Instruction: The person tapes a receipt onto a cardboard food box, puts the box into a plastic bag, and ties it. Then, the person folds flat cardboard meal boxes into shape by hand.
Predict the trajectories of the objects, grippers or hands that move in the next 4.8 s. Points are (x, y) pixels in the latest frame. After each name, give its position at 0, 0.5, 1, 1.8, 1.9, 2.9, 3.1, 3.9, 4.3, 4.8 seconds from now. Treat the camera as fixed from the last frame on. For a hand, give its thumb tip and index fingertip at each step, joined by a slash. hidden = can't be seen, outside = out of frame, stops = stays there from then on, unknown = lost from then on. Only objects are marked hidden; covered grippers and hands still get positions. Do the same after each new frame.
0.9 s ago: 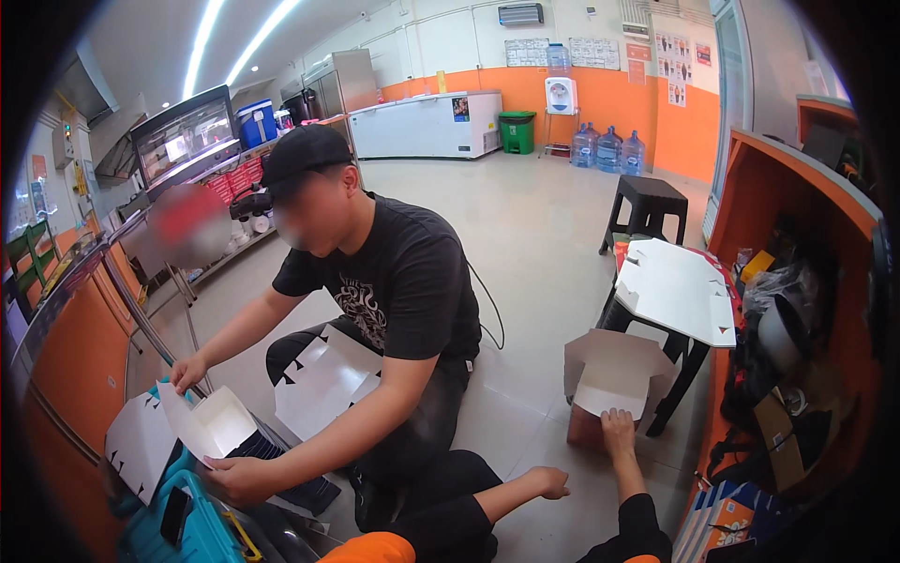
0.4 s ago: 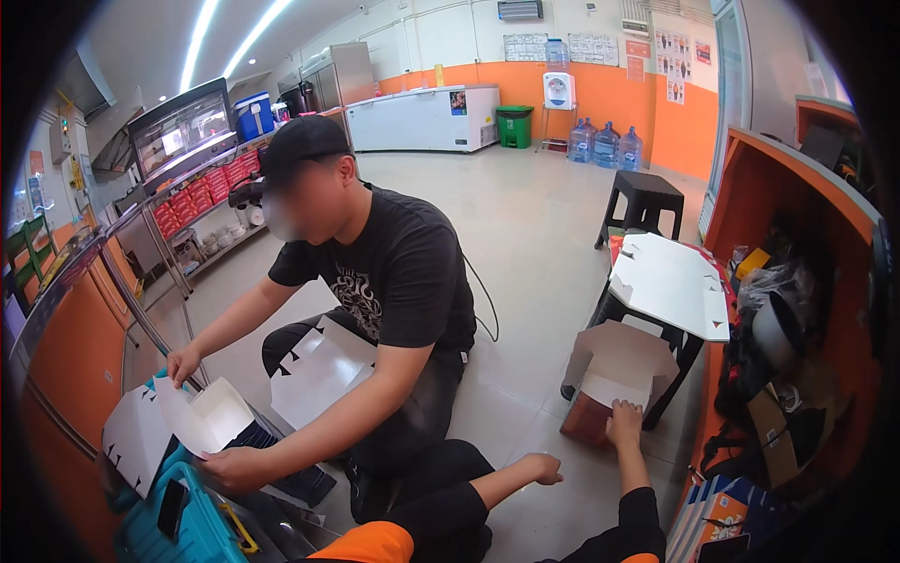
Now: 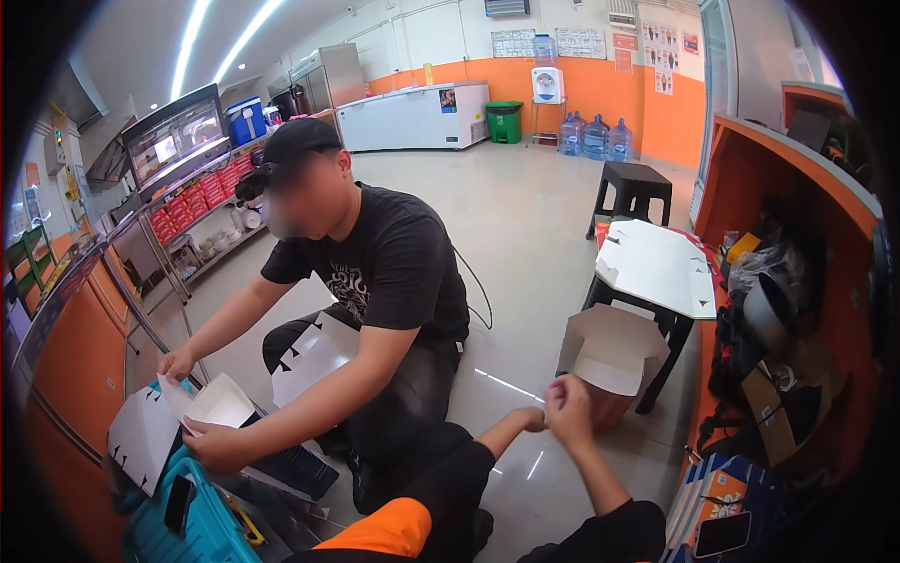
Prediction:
left hand: (550, 429)/(537, 424) (535, 400)/(528, 399) (528, 375)/(528, 378) (520, 363)/(521, 364) (526, 369)/(527, 369) outside outside (477, 558)/(485, 554) (582, 353)/(582, 339) (623, 435)/(622, 430)
right hand: (547, 390)/(554, 386) (458, 489)/(465, 491) (467, 541)/(467, 547) outside outside outside outside outside (600, 443)/(583, 421) (714, 310)/(731, 319)

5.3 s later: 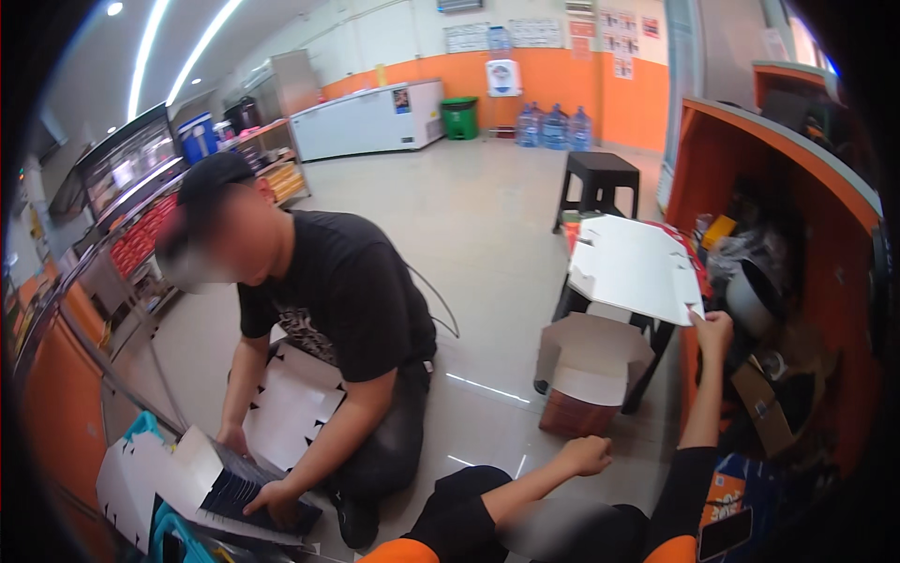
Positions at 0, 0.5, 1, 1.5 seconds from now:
flat white cardboard meal box blank: (636, 267) (635, 266) (644, 256) (648, 212)
left hand: (608, 456)/(603, 450) (607, 461)/(603, 454) (599, 451)/(591, 445) (545, 335)/(572, 335)
right hand: (691, 311)/(705, 317) (707, 301)/(710, 315) (716, 275)/(711, 280) (753, 308)/(740, 310)

